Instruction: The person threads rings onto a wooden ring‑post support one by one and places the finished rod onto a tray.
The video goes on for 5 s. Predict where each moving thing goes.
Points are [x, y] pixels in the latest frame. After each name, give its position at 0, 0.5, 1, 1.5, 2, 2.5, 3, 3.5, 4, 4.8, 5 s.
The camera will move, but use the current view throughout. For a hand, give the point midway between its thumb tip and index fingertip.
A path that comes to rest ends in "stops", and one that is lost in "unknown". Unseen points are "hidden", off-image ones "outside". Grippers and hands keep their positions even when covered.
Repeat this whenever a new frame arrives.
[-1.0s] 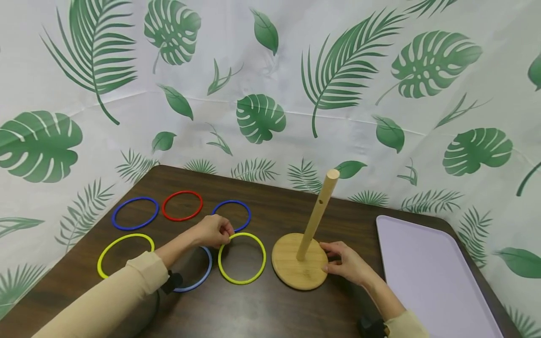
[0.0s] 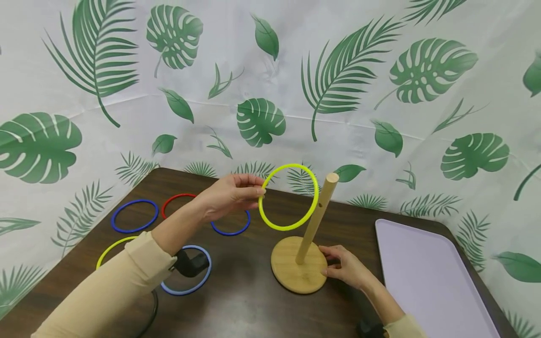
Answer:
yellow plastic ring: [288, 197] [326, 193] [313, 229] [307, 251] [301, 253] stops
left hand: [267, 189] [299, 186] [293, 220] [290, 238] [287, 239] [286, 243] [286, 240] [261, 233] [191, 267] [149, 285] [149, 286]

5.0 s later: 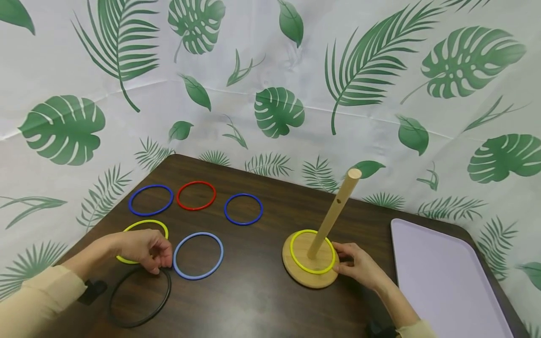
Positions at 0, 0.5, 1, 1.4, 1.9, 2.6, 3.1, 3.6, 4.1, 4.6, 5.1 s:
black plastic ring: [139, 297] [145, 296] [147, 300] [150, 300] [186, 276] [275, 205] [333, 187] [334, 215] [315, 248] stops
left hand: [164, 269] [165, 268] [165, 270] [165, 270] [190, 247] [259, 188] [307, 172] [313, 201] [301, 231] stops

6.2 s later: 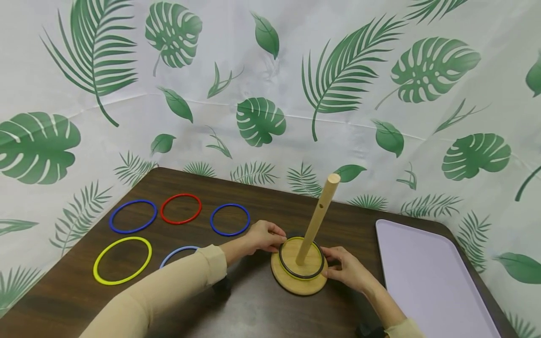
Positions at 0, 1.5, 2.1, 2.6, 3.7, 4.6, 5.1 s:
light blue plastic ring: [184, 270] [184, 270] [184, 270] [187, 271] [237, 234] [312, 196] [332, 204]
left hand: [288, 239] [205, 242] [196, 247] [191, 248] [229, 217] [289, 182] [307, 191]

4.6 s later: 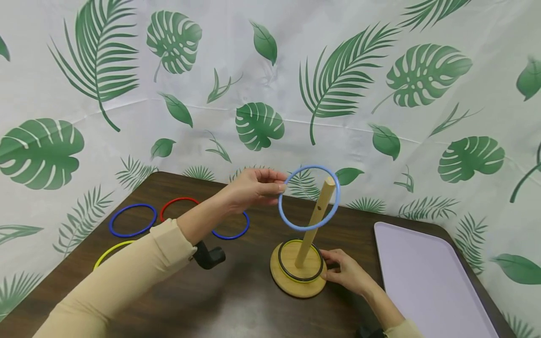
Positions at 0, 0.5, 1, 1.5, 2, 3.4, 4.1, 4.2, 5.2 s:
light blue plastic ring: [309, 198] [329, 207] [303, 248] [302, 256] stops
left hand: [288, 185] [305, 194] [288, 234] [289, 241] [289, 242] [267, 224] [229, 206] [225, 206] [218, 214]

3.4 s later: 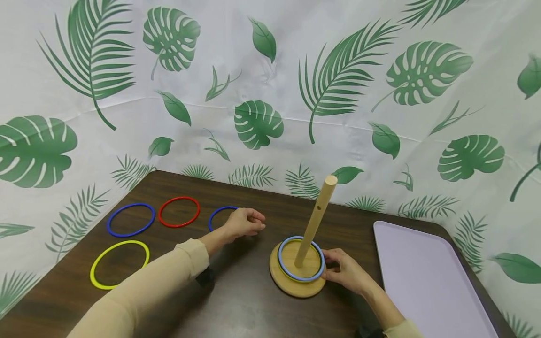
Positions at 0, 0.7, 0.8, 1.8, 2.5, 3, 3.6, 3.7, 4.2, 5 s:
dark blue plastic ring: [228, 223] [228, 223] [228, 223] [228, 222] [227, 224] [228, 222] [242, 198] [245, 194] [271, 182] [320, 197]
left hand: [266, 224] [228, 205] [224, 206] [217, 213] [216, 216] [215, 214] [227, 197] [231, 194] [255, 184] [293, 191]

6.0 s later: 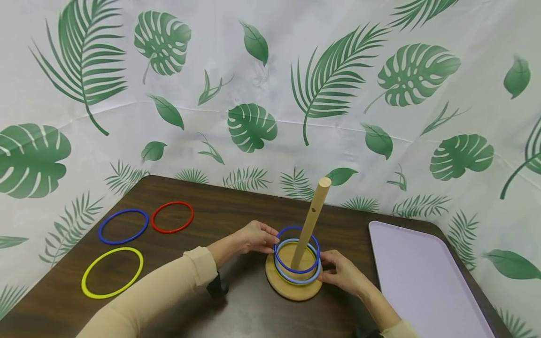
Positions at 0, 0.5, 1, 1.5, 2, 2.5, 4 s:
left hand: [281, 239] [284, 245] [284, 246] [285, 245] [272, 240] [225, 236] [120, 244]

